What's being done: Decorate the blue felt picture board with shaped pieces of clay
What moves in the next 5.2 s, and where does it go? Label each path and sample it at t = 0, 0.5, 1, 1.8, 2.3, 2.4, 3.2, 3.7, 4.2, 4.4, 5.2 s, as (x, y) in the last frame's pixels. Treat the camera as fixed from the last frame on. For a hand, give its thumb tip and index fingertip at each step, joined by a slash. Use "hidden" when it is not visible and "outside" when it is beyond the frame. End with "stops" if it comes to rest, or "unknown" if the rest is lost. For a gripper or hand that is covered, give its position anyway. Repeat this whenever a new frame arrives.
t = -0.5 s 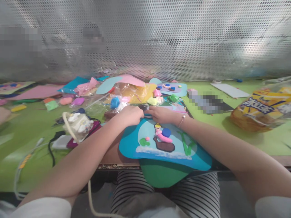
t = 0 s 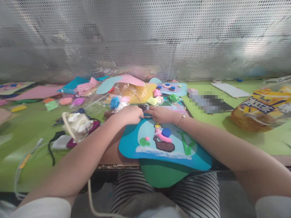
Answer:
left hand: (138, 119)/(144, 119) (138, 118)/(144, 118) (137, 117)/(143, 119) (137, 118)/(140, 119) (137, 118)/(139, 120) (137, 119)/(139, 121) (137, 120)/(138, 122) (137, 124)/(138, 125) (138, 122)/(138, 124) (140, 121)/(141, 121) (142, 120)/(147, 119)
right hand: (153, 116)/(144, 115) (154, 116)/(144, 115) (153, 116)/(143, 115) (153, 116)/(144, 115) (153, 116)/(144, 117) (153, 116)/(144, 117) (153, 117)/(144, 117) (153, 117)/(144, 116) (157, 116)/(151, 119) stops

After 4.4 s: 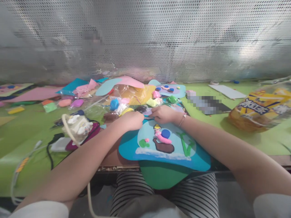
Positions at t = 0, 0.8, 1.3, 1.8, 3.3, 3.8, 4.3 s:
black clay lump: (140, 110) (140, 110) (140, 110) (140, 110) (140, 110) (143, 108) (144, 102)
left hand: (139, 122)/(141, 122) (141, 121)/(146, 120) (141, 121)/(145, 121) (143, 125)/(147, 122) (142, 122)/(144, 121) (139, 113)/(140, 108) (142, 106)/(142, 102)
right hand: (157, 117)/(151, 120) (157, 116)/(151, 119) (157, 118)/(150, 120) (150, 118)/(144, 113) (148, 118)/(145, 115) (148, 118)/(145, 114) (154, 104)/(150, 104)

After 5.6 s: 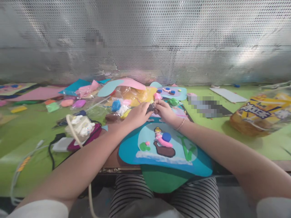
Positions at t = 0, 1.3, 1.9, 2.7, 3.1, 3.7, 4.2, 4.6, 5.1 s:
small black clay piece: hidden (156, 104) (152, 108) (147, 109) hidden hidden hidden hidden hidden
left hand: (151, 112)/(151, 107) (147, 112)/(144, 110) (143, 115)/(142, 112) (140, 95)/(154, 102) (143, 98)/(159, 102) (127, 92)/(147, 92) (130, 94)/(150, 94) (128, 93)/(148, 93) (120, 90)/(142, 89)
right hand: (153, 106)/(154, 107) (155, 98)/(157, 106) (150, 109)/(152, 109) (151, 107)/(144, 106) (149, 112)/(138, 105) (148, 123)/(141, 105) (149, 124)/(140, 106) unknown

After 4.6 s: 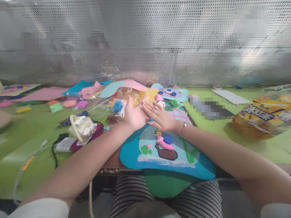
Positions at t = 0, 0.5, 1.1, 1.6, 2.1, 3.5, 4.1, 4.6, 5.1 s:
left hand: (130, 94)/(150, 94) (123, 91)/(144, 90) (123, 91)/(144, 90) (126, 92)/(147, 92) unknown

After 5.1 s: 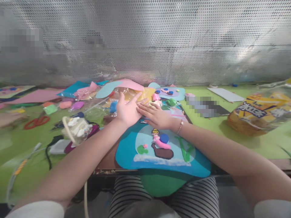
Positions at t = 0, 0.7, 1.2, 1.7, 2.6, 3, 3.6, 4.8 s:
left hand: (122, 91)/(143, 92) (122, 91)/(140, 92) (122, 91)/(143, 92) (122, 91)/(144, 92) (126, 92)/(149, 97) (128, 95)/(148, 99) (124, 97)/(148, 98) (149, 107)/(147, 107)
right hand: (144, 121)/(136, 110) (145, 123)/(137, 110) (145, 124)/(136, 109) (145, 125)/(136, 111) (146, 128)/(135, 117) (146, 127)/(135, 116) (149, 114)/(142, 109) (147, 118)/(147, 119)

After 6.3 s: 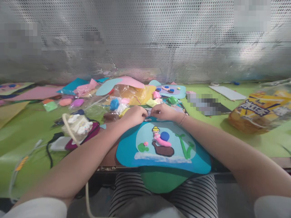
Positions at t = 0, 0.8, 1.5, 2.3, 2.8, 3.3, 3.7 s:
left hand: (143, 117)/(148, 118) (146, 120)/(149, 121) (144, 119)/(147, 121) (142, 118)/(146, 118) (142, 118)/(146, 120) (144, 120)/(147, 124) (144, 120)/(148, 123)

